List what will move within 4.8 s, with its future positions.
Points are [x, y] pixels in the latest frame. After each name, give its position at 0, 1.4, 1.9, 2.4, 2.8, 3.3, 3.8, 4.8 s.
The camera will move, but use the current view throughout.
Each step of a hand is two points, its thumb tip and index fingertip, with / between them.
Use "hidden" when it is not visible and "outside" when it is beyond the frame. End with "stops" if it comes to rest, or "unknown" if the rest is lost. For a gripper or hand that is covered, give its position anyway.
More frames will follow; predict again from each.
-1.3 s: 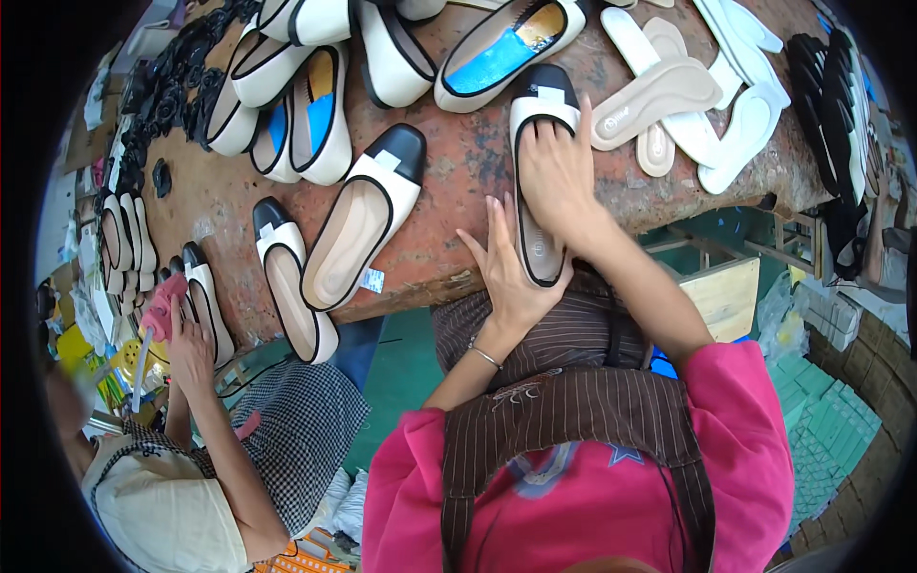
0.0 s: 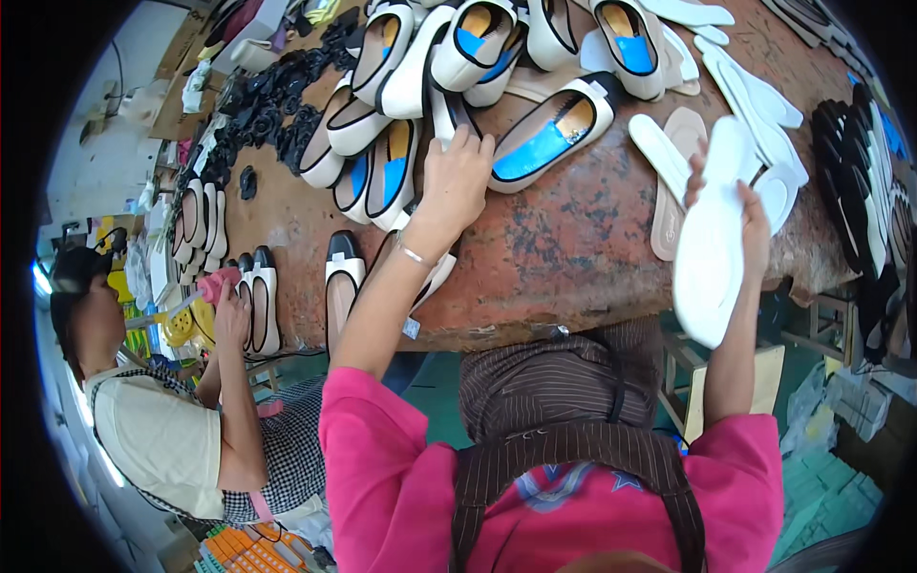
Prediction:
cream shoe with black toe: [451, 122] [544, 270] [547, 270] [549, 254] [583, 248] [590, 244] [590, 244] [401, 263]
beige and white insole: [714, 232] [563, 272] [559, 274] [557, 247] [583, 286] [585, 283] [581, 280] [388, 280]
beige and white insole: [663, 158] [663, 158] [663, 158] [663, 158] [663, 158] [663, 158] [663, 158] [695, 194]
left hand: [476, 169]/[491, 138] [526, 327]/[436, 275] [518, 322]/[485, 265] [544, 309]/[509, 273] [605, 318]/[543, 267] [610, 321]/[541, 259] [608, 318]/[543, 257] [388, 338]/[373, 328]
right hand: [743, 182]/[705, 148] [517, 308]/[499, 294] [510, 326]/[484, 305] [581, 228]/[574, 201] [597, 308]/[585, 281] [582, 231]/[595, 188] [581, 227]/[592, 203] [701, 185]/[708, 161]

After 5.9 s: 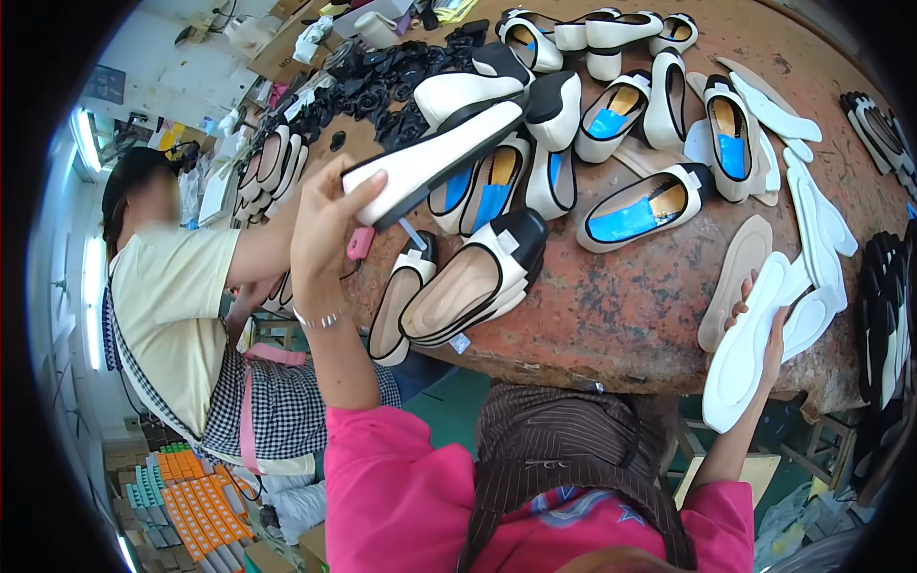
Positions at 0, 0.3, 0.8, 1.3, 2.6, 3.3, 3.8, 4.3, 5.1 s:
cream shoe with black toe: [451, 193] [451, 193] [451, 193] [451, 193] [564, 323] [587, 335] [594, 304] [609, 309] [621, 309]
cream shoe with black toe: [434, 160] [458, 125] [600, 123] stops
cream shoe with black toe: [466, 95] [457, 113] [449, 132] [483, 75] stops
beige and white insole: [745, 341] [756, 342] [759, 359] [744, 355] [605, 325] [591, 326] [596, 302] [591, 334] [598, 340]
left hand: [381, 174]/[369, 179] [388, 158]/[400, 156] [428, 168]/[417, 145] [433, 161]/[428, 143] [542, 358]/[493, 295] [526, 337]/[521, 309] [575, 366]/[549, 321] [607, 380]/[568, 314] [611, 379]/[577, 316]
right hand: [786, 305]/[756, 273] [794, 305]/[764, 271] [794, 328]/[770, 296] [782, 319]/[756, 288] [558, 342]/[548, 330] [530, 357]/[505, 328] [624, 265]/[639, 237] [614, 285]/[617, 259] [613, 288]/[629, 261]

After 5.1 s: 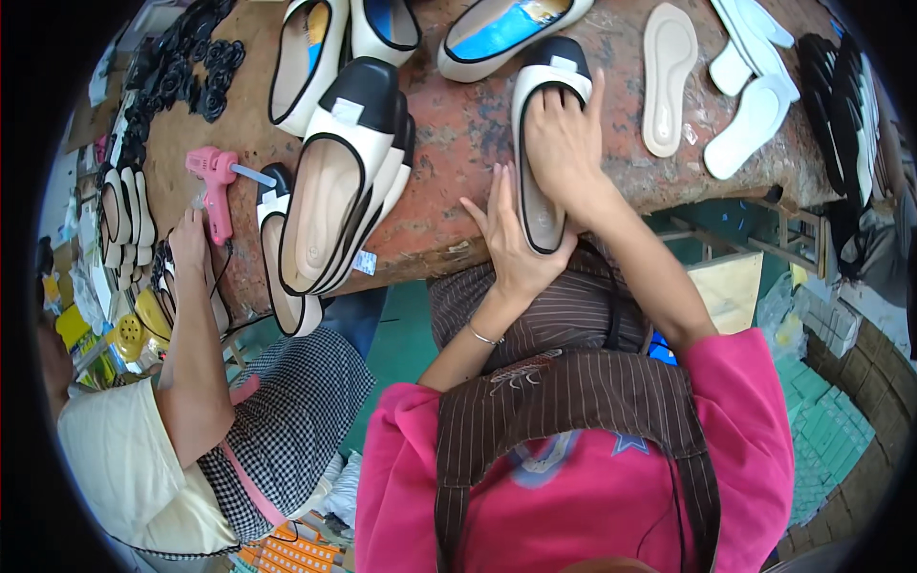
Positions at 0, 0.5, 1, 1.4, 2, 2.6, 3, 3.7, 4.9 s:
cream shoe with black toe: [384, 172] [384, 172] [384, 172] [397, 178] [169, 97] [234, 39] hidden hidden hidden
cream shoe with black toe: [398, 180] [398, 180] [398, 180] [414, 190] [203, 93] [253, 47] hidden hidden hidden
cream shoe with black toe: [334, 175] [334, 175] [334, 175] [371, 180] [124, 116] [210, 26] hidden hidden hidden
cream shoe with black toe: [550, 143] [532, 128] [334, 169] [357, 164] [132, 130] [186, 99] hidden hidden hidden
cream shoe with black toe: hidden hidden hidden hidden hidden hidden hidden outside [499, 174]
beige and white insole: [542, 186] [535, 149] [321, 199] [338, 201] [96, 163] [179, 75] hidden hidden hidden
beige and white insole: [666, 79] [666, 79] [674, 72] [739, 74] [701, 85] [694, 92] [686, 95] [709, 110] [513, 178]
left hand: [574, 225]/[504, 168] [558, 225]/[545, 202] [362, 274]/[336, 266] [375, 259]/[296, 257] [183, 147]/[122, 208] [261, 127]/[237, 132] unknown
right hand: [533, 121]/[540, 85] [577, 129]/[552, 114] [679, 79]/[708, 38] [763, 117]/[735, 61] [726, 74]/[706, 37] [725, 73]/[685, 47] [719, 76]/[675, 50] [745, 88]/[697, 60] [462, 241]/[424, 227]

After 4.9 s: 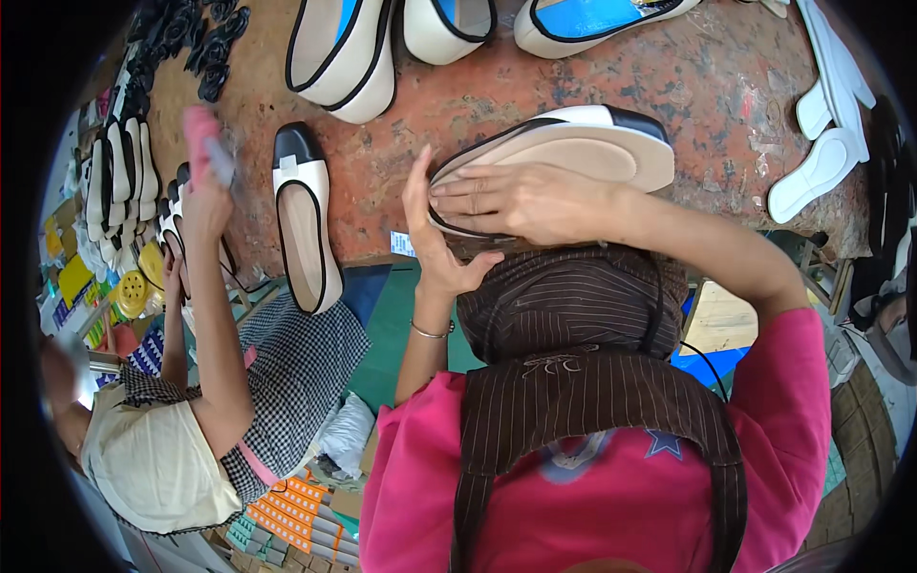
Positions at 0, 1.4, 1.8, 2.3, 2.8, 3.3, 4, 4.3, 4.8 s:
cream shoe with black toe: [545, 165] [619, 146] [613, 147] [618, 147] [616, 148] [631, 144] [261, 193] [290, 203] [293, 207]
beige and white insole: [559, 169] [613, 155] [604, 175] [613, 155] [605, 183] [622, 179] [260, 212] [284, 218] [286, 225]
beige and white insole: [814, 175] [814, 175] [814, 175] [814, 175] [814, 175] [814, 175] [807, 169] [809, 160] [754, 186]
left hand: [506, 250]/[419, 164] [626, 241]/[564, 165] [618, 238]/[566, 163] [632, 242]/[566, 166] [628, 242]/[567, 166] [627, 240]/[577, 165] [306, 288]/[283, 289] [302, 289]/[284, 287] [325, 292]/[307, 283]
right hand: [491, 229]/[451, 210] [607, 178]/[596, 131] [631, 144]/[601, 107] [600, 202]/[597, 153] [603, 143]/[637, 92] [619, 118]/[632, 84] [805, 207]/[811, 165] [800, 190]/[801, 167] [803, 147]/[768, 117]

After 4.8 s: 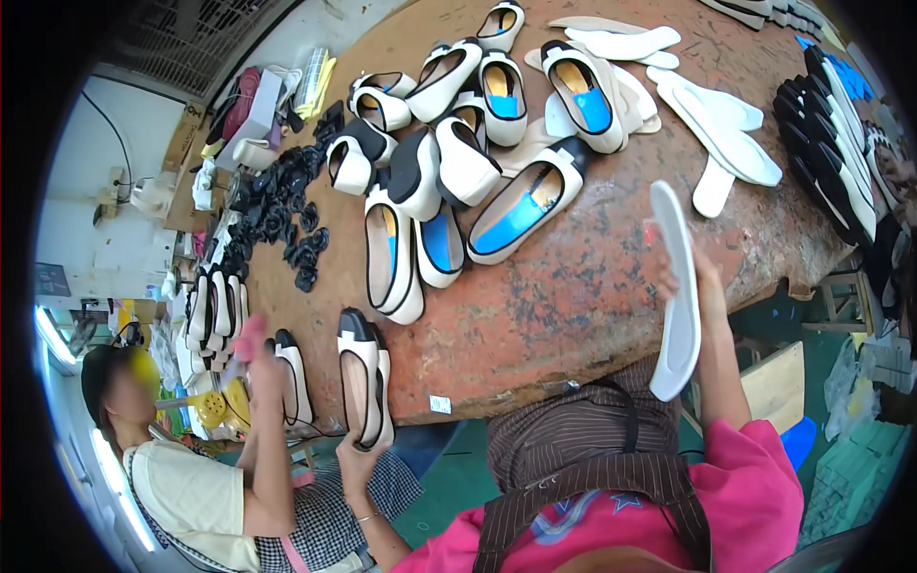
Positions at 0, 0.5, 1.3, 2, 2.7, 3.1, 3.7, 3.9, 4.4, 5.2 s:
cream shoe with black toe: hidden [432, 48] [433, 55] [527, 329] [518, 349] [523, 348] [522, 329] [543, 330] [558, 315] [544, 314]
beige and white insole: [355, 394] hidden hidden hidden [346, 377] stops
beige and white insole: [676, 291] [647, 280] [653, 276] [703, 251] [531, 353] [531, 352] [530, 325] [544, 324] [562, 344] [544, 352]
left hand: [382, 443]/[369, 436] [350, 341]/[333, 323] [441, 74]/[432, 58] [461, 413]/[459, 399] [515, 398]/[422, 367] [505, 404]/[438, 357] [521, 381]/[492, 366] [580, 380]/[522, 347] [592, 376]/[521, 338] [575, 375]/[514, 342]
right hand: [690, 234]/[660, 231] [659, 237]/[620, 238] [670, 241]/[625, 246] [732, 212]/[684, 200] [502, 387]/[486, 375] [502, 396]/[474, 387] [543, 321]/[527, 309] [540, 272]/[540, 231] [556, 309]/[549, 280] [538, 306]/[545, 295]

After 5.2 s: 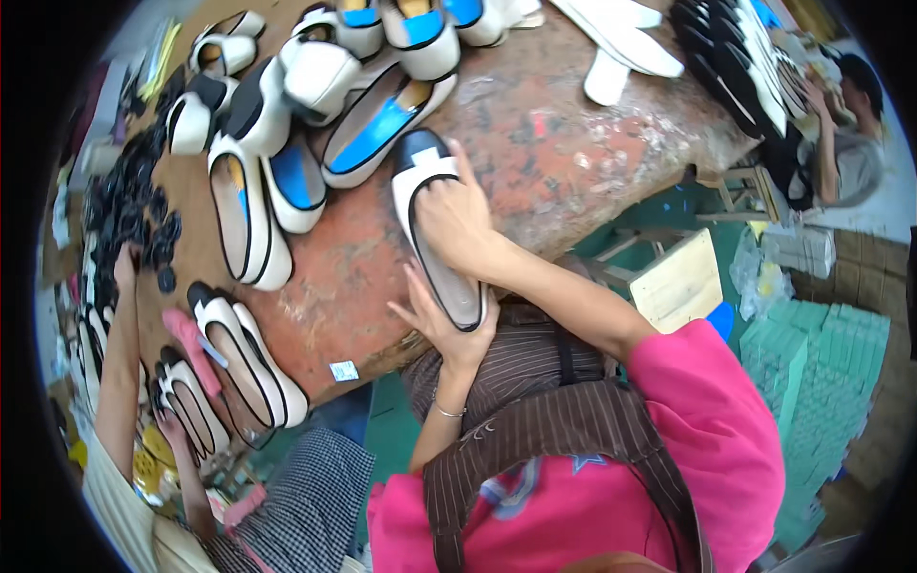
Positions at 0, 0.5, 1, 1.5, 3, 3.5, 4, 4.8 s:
cream shoe with black toe: [440, 229] [341, 313] [235, 345] [217, 334] stops
cream shoe with black toe: hidden hidden hidden hidden [395, 278] [405, 275] [410, 275] [452, 227]
beige and white insole: [449, 272] [326, 336] [240, 366] [220, 353] stops
beige and white insole: [628, 36] [628, 36] [623, 52] [621, 53] [457, 239] [420, 282] [418, 277] [457, 264]
left hand: [490, 290]/[414, 267] [354, 414]/[306, 398] [276, 403]/[264, 429] [217, 330]/[198, 328] [324, 330]/[329, 322] [378, 329]/[293, 312] [352, 321]/[341, 304] [508, 290]/[422, 270]
right hand: [431, 222]/[436, 210] [545, 85]/[529, 80] [628, 42]/[638, 26] [615, 38]/[590, 25] [447, 279]/[421, 271] [387, 320]/[371, 310] [397, 319]/[364, 307] [484, 270]/[449, 242]

